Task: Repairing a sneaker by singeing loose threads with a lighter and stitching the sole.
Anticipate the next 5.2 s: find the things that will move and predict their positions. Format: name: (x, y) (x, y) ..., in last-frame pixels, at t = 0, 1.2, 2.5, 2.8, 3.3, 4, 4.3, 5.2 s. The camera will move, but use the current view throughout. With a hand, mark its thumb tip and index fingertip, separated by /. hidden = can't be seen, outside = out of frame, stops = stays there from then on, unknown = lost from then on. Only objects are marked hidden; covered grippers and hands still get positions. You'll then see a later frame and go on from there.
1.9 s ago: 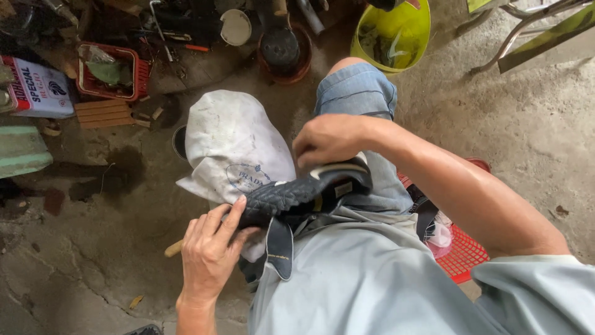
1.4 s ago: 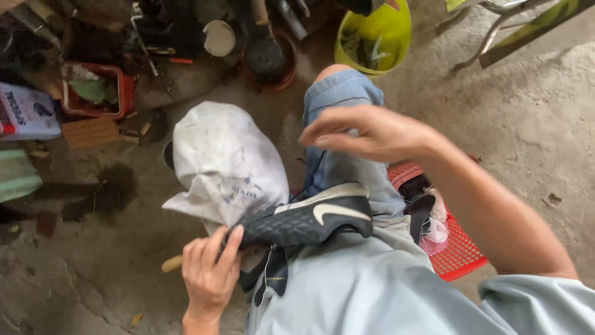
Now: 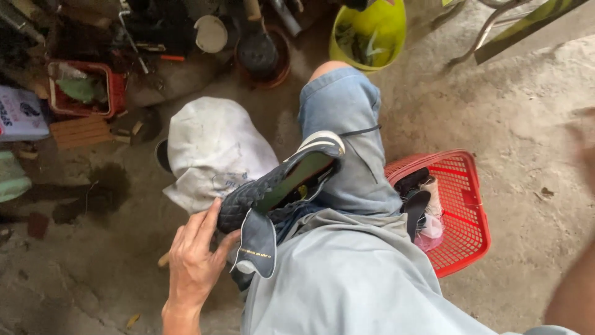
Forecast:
black quilted sneaker: (279, 191) (279, 193) (283, 197) (288, 194) (289, 194) (292, 193) (293, 192) (288, 192)
wooden-handled stitching awl: (169, 258) (197, 249) (203, 255) (207, 247) (210, 238) (215, 236) stops
left hand: (239, 234)/(217, 202) (205, 250)/(202, 234) (208, 265)/(211, 245) (208, 260)/(216, 237) (205, 244)/(224, 231) (216, 242)/(229, 229) (219, 240)/(226, 226) (206, 240)/(220, 227)
right hand: (536, 128)/(547, 124) (415, 172)/(408, 164) (273, 216)/(266, 213) (277, 214)/(283, 220) (273, 211)/(273, 217) (277, 210)/(273, 216) (279, 210)/(280, 216) (277, 211)/(269, 211)

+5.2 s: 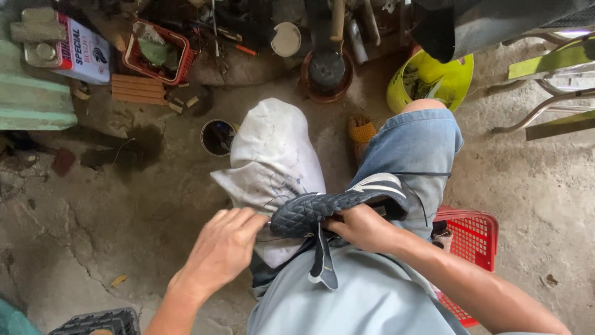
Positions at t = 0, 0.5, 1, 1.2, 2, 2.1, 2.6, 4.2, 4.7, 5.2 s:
black quilted sneaker: (337, 206) (336, 202) (333, 206) (338, 203) (326, 209) (328, 207) (326, 206) (337, 210) (335, 205) (369, 225)
wooden-handled stitching awl: (260, 223) (256, 217) (201, 230) (246, 239) (223, 244) (229, 241) hidden (250, 239) (253, 248) (259, 262)
thin black stitching thread: (418, 203) (271, 234) (248, 225) (267, 240) (266, 242) (269, 239) (274, 231) (271, 217) (263, 233) (301, 248)
left hand: (252, 227)/(267, 218) (268, 224)/(249, 224) (236, 238)/(201, 237) (282, 242)/(254, 227) (247, 235)/(244, 231) (252, 231)/(246, 224) (264, 236)/(264, 250) (275, 225)/(258, 217) (253, 229)/(249, 221) (283, 241)/(288, 218)
right hand: (323, 220)/(313, 217) (313, 209)/(319, 217) (314, 214)/(317, 215) (321, 218)/(334, 223) (274, 248)/(269, 215) (276, 242)/(270, 212) (264, 233)/(259, 211) (515, 176)/(516, 153) (288, 245)/(270, 214) (307, 272)/(326, 223)

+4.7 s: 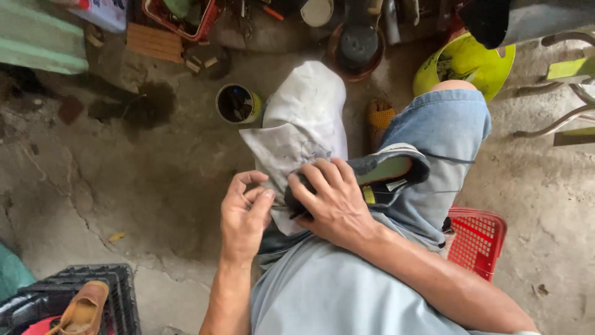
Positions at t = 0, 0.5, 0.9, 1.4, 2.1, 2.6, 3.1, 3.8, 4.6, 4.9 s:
black quilted sneaker: (361, 179) (404, 198) (418, 207) (407, 205) (352, 176) (354, 177) (346, 177) (350, 194) (352, 178) (350, 180)
wooden-handled stitching awl: (274, 210) (286, 220) (311, 246) (300, 233) (269, 215) (254, 206) (267, 214) (176, 252) (278, 221) (276, 219)
thin black stitching thread: (279, 200) (320, 217) (341, 200) (320, 228) (173, 232) (285, 199) (286, 209) (274, 243) (292, 212) (291, 211)
left hand: (273, 192)/(268, 183) (314, 201)/(320, 179) (345, 220)/(334, 180) (326, 226)/(328, 181) (72, 254)/(65, 251) (278, 196)/(270, 186) (299, 208)/(275, 215) (217, 239)/(215, 257) (316, 205)/(291, 207) (313, 207)/(289, 219)
right hand: (304, 215)/(292, 178) (329, 239)/(358, 191) (340, 247)/(374, 197) (332, 242)/(353, 194) (301, 222)/(310, 173) (376, 188)/(383, 181) (360, 195)/(386, 200) (359, 212)/(379, 226) (405, 196)/(422, 206) (425, 198)/(418, 215)

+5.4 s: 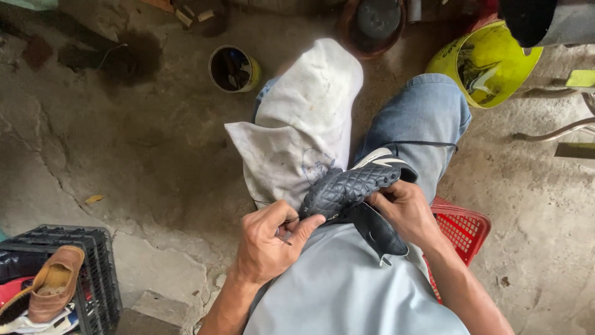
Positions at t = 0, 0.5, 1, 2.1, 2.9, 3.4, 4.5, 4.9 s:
black quilted sneaker: (355, 184) (353, 184) (357, 182) (363, 174) (364, 179) (363, 175) (356, 179) (356, 185)
wooden-handled stitching awl: (282, 230) (273, 218) (281, 229) (309, 221) (278, 205) (277, 198) (275, 187) (263, 194)
thin black stitching thread: (302, 216) (297, 203) hidden (277, 195) (277, 195) (277, 195) (395, 206) (440, 210)
left hand: (320, 220)/(287, 233) (314, 211)/(287, 214) (313, 218)/(300, 200) (300, 230)/(324, 214) (263, 222)/(290, 201) (258, 215)/(292, 192) (279, 203)/(283, 196) (274, 202)/(274, 190)
right hand: (367, 194)/(368, 200) (381, 188)/(374, 181) (356, 212)/(342, 194) (362, 194)/(349, 185) (317, 200)/(332, 187) (310, 194)/(345, 177) (333, 199)/(351, 197) (522, 219)/(519, 219)

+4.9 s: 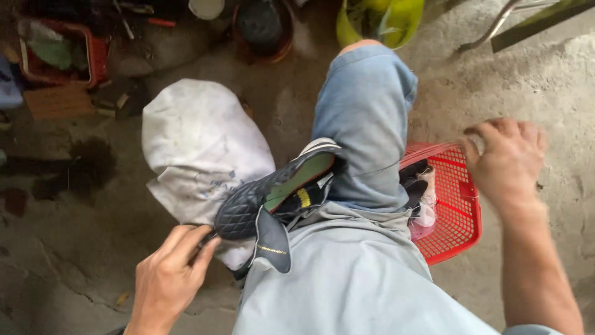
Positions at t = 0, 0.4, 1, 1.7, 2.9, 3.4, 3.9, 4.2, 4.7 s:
wooden-handled stitching awl: (200, 242) (193, 249) (204, 232) (212, 231) hidden hidden hidden hidden hidden
thin black stitching thread: (381, 169) hidden hidden (388, 186) hidden hidden hidden hidden hidden
left hand: (215, 243)/(211, 232) (207, 249)/(192, 231) (212, 245)/(213, 235) (217, 239)/(220, 226) (213, 233)/(218, 227) (213, 233)/(217, 222) (210, 230)/(215, 221) (212, 231)/(216, 220) (214, 233)/(215, 224)
right hand: (454, 141)/(454, 141) (354, 198)/(356, 194) (279, 206)/(279, 205) (276, 213)/(267, 214) (274, 212)/(274, 215) (276, 215)/(274, 218) (281, 213)/(272, 216) (273, 212)/(272, 218) (283, 205)/(274, 205)

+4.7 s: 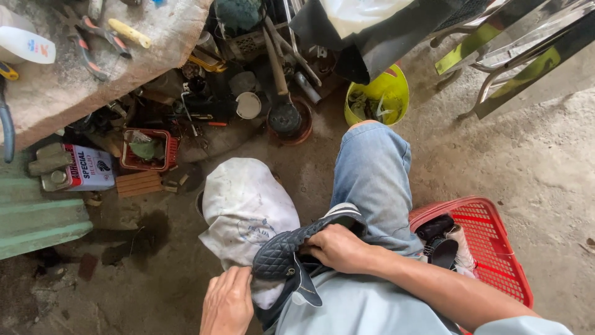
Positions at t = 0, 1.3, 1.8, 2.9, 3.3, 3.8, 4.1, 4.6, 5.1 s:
black quilted sneaker: (305, 242) (321, 240) (295, 249) (311, 237) (309, 244) (307, 243) (304, 243) (292, 252) (306, 241)
wooden-handled stitching awl: hidden (240, 277) (216, 304) (193, 307) (182, 307) (246, 277) (241, 277) (228, 286) (228, 293)
thin black stitching thread: hidden (254, 268) (250, 268) (187, 326) (216, 286) (240, 253) (447, 183) (243, 265) (251, 260)
left hand: (250, 280)/(251, 273) (271, 277)/(239, 271) (243, 296)/(231, 291) outside (194, 308)/(200, 314) (273, 265)/(254, 285) (272, 266)/(246, 292) (242, 272)/(250, 287) (243, 272)/(250, 295)
right hand: (307, 252)/(299, 252) (315, 248)/(325, 249) (296, 255)/(292, 237) (254, 284)/(240, 254) (367, 239)/(372, 220) (386, 240)/(392, 252) unknown

